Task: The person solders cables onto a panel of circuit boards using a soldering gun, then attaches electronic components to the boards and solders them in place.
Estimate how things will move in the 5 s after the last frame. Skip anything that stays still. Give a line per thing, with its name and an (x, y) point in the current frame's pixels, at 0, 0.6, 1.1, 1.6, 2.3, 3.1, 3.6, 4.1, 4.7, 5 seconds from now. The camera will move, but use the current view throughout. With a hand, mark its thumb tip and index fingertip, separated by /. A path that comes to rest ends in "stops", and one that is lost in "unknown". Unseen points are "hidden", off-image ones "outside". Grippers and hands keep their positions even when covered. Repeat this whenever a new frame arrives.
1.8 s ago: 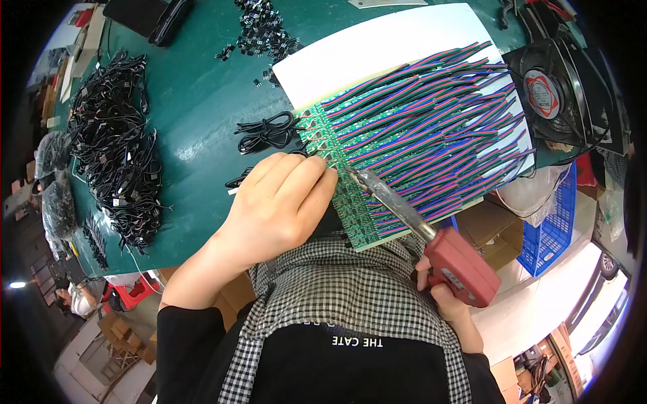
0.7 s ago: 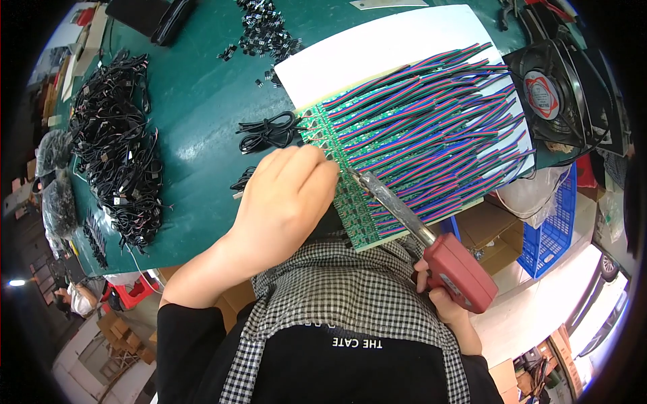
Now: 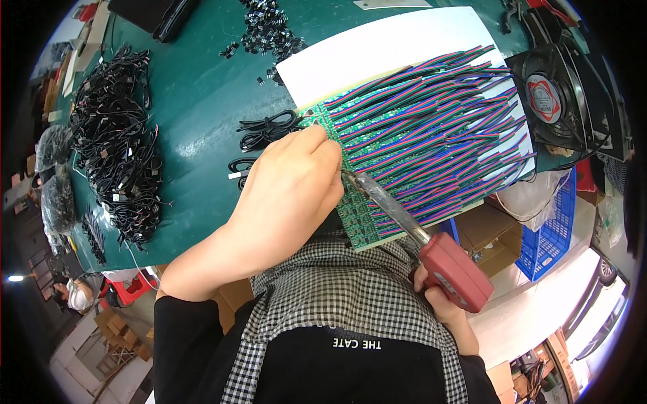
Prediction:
red soldering gun: (445, 262) (481, 256) (486, 254) (494, 253) (468, 236) (497, 237) (477, 237) (482, 250) (450, 261) (448, 260)
coiled black USB cable: (245, 172) (250, 181) (265, 186) (265, 186) (265, 186) (265, 186) (265, 186) (265, 186) hidden hidden
coiled black USB cable: hidden hidden hidden hidden (349, 256) (369, 289) (359, 267) (310, 204) hidden hidden
coiled black USB cable: hidden hidden hidden (164, 129) (246, 133) stops
left hand: (327, 173)/(327, 167) (337, 176)/(333, 171) (175, 119)/(162, 111) (175, 141)/(177, 134) (384, 265)/(382, 256) (389, 259)/(387, 260) (394, 265)/(392, 264) (323, 201)/(316, 192) (328, 175)/(322, 170) (328, 174)/(323, 169)
right hand: (410, 286)/(420, 253) (460, 291)/(457, 248) (464, 287)/(468, 242) (461, 287)/(465, 237) (391, 274)/(416, 231) (422, 266)/(451, 232) (405, 265)/(431, 232) (436, 279)/(449, 242) (413, 290)/(428, 242) (407, 286)/(423, 243)

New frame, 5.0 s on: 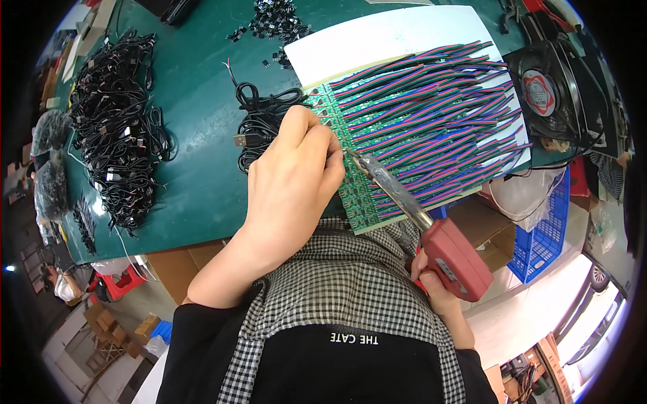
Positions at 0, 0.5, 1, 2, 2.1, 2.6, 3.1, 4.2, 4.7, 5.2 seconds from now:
red soldering gun: (447, 250) (452, 253) (457, 255) (456, 256) (457, 255) (446, 256) (465, 257) (471, 254) (465, 229) (444, 239)
coiled black USB cable: hidden hidden (318, 167) hidden hidden hidden hidden hidden (296, 175) (296, 175)
coiled black USB cable: (252, 108) (252, 108) (252, 108) (252, 108) (252, 108) (252, 108) (252, 108) (286, 175) (332, 231) (350, 245)
left hand: (331, 155)/(326, 149) (329, 155)/(326, 148) (332, 163)/(331, 153) (331, 161)/(330, 152) (331, 161)/(330, 152) (331, 161)/(331, 151) (336, 162)/(333, 154) (323, 167)/(326, 157) (377, 241)/(378, 233) (366, 236)/(370, 231)
right hand: (405, 277)/(422, 233) (412, 278)/(427, 233) (419, 285)/(433, 232) (412, 280)/(427, 241) (414, 278)/(428, 239) (408, 281)/(418, 251) (434, 289)/(432, 245) (445, 285)/(440, 239) (404, 260)/(417, 223) (395, 255)/(424, 201)

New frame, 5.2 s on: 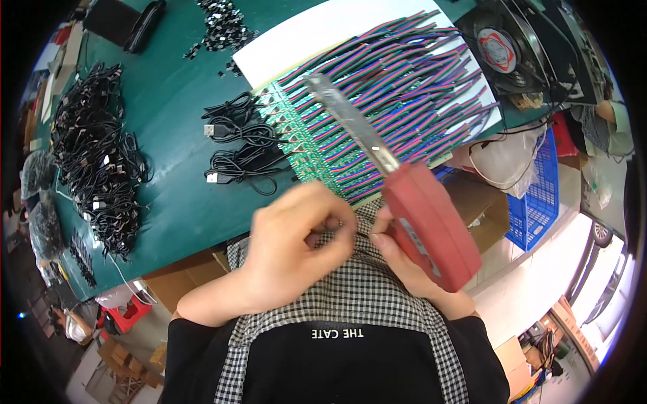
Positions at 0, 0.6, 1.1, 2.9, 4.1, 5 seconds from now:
red soldering gun: (423, 214) (444, 237) (438, 239) (442, 240) (462, 225) (460, 225)
coiled black USB cable: (321, 232) (292, 174) (297, 173) hidden (261, 187) (261, 187)
coiled black USB cable: (136, 159) (136, 159) (136, 159) (136, 159) (136, 159) (183, 124)
left hand: (338, 222)/(339, 215) (299, 165)/(293, 160) (295, 164)/(292, 159) (291, 184)/(305, 161) (228, 136)/(221, 127) (192, 131)/(177, 112)
right hand: (375, 239)/(394, 179) (404, 270)/(413, 223) (399, 273)/(409, 233) (408, 274)/(413, 227) (443, 256)/(435, 226) (442, 260)/(426, 228)

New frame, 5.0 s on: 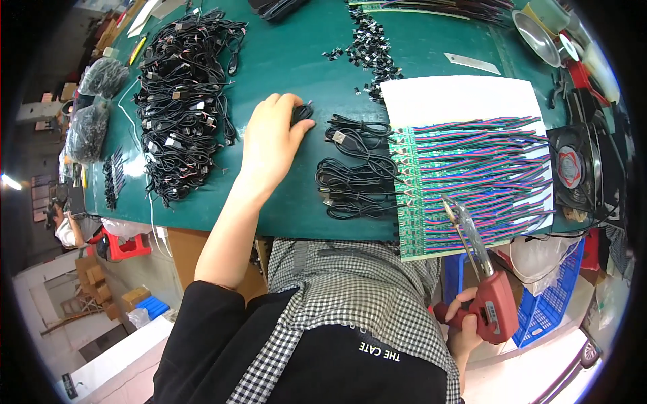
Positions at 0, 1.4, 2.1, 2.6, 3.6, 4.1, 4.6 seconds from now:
red soldering gun: (493, 297) (501, 267) (475, 308) (463, 308) (472, 312) (462, 314) (462, 317)
coiled black USB cable: (299, 113) (416, 267) (395, 212) (396, 209) (399, 205) hidden hidden
left hand: (302, 123)/(297, 98) (435, 280)/(434, 274) (400, 209)/(401, 202) (398, 209)/(400, 202) (398, 207)/(401, 201) (402, 205)/(400, 198) (406, 206)/(402, 197)
right hand: (472, 319)/(464, 291) (443, 278)/(463, 256) (437, 323)/(459, 285) (427, 323)/(445, 294) (430, 324)/(451, 295) (422, 324)/(438, 304) (421, 332)/(445, 301)

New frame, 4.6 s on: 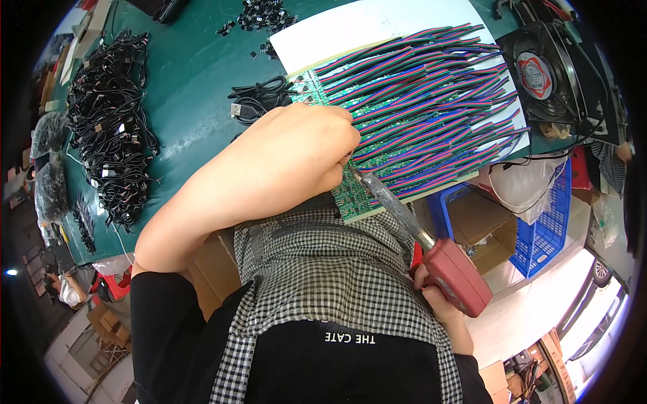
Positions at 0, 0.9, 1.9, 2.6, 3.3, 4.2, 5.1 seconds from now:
red soldering gun: (448, 268) (549, 316) (450, 266) (458, 269) (468, 269) (484, 247) (455, 212)
coiled black USB cable: hidden (322, 161) (333, 169) hidden hidden (275, 178) (275, 178)
coiled black USB cable: hidden hidden hidden hidden hidden (148, 120) (337, 227)
left hand: (333, 163)/(326, 154) (326, 168)/(323, 161) (333, 168)/(328, 160) (332, 167)/(325, 162) (332, 170)/(325, 165) (166, 131)/(153, 122) (367, 231)/(371, 228)
right hand: (406, 293)/(426, 253) (528, 321)/(541, 279) (412, 292)/(424, 250) (419, 297)/(430, 247) (438, 299)/(442, 247) (461, 274)/(468, 232) (386, 237)/(411, 200)

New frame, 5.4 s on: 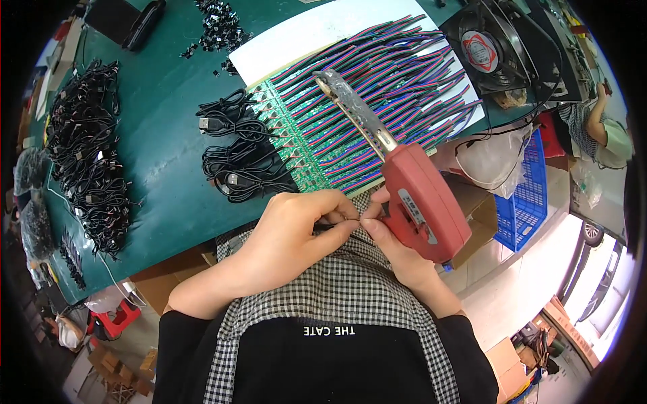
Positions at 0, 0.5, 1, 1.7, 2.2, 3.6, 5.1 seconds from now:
red soldering gun: (419, 190) (425, 182) (448, 206) (432, 249) (436, 249) (435, 245) (458, 243)
coiled black USB cable: (323, 223) (318, 223) (270, 191) (299, 184) hidden (290, 180) hidden
left hand: (351, 226)/(350, 218) (351, 224)/(350, 222) (287, 185)/(282, 176) (297, 178)/(293, 173) unknown
right hand: (360, 224)/(374, 190) (365, 225)/(379, 185) (396, 234)/(408, 194) (396, 281)/(403, 241) (401, 279)/(407, 237) (407, 280)/(410, 227) (433, 274)/(419, 242)

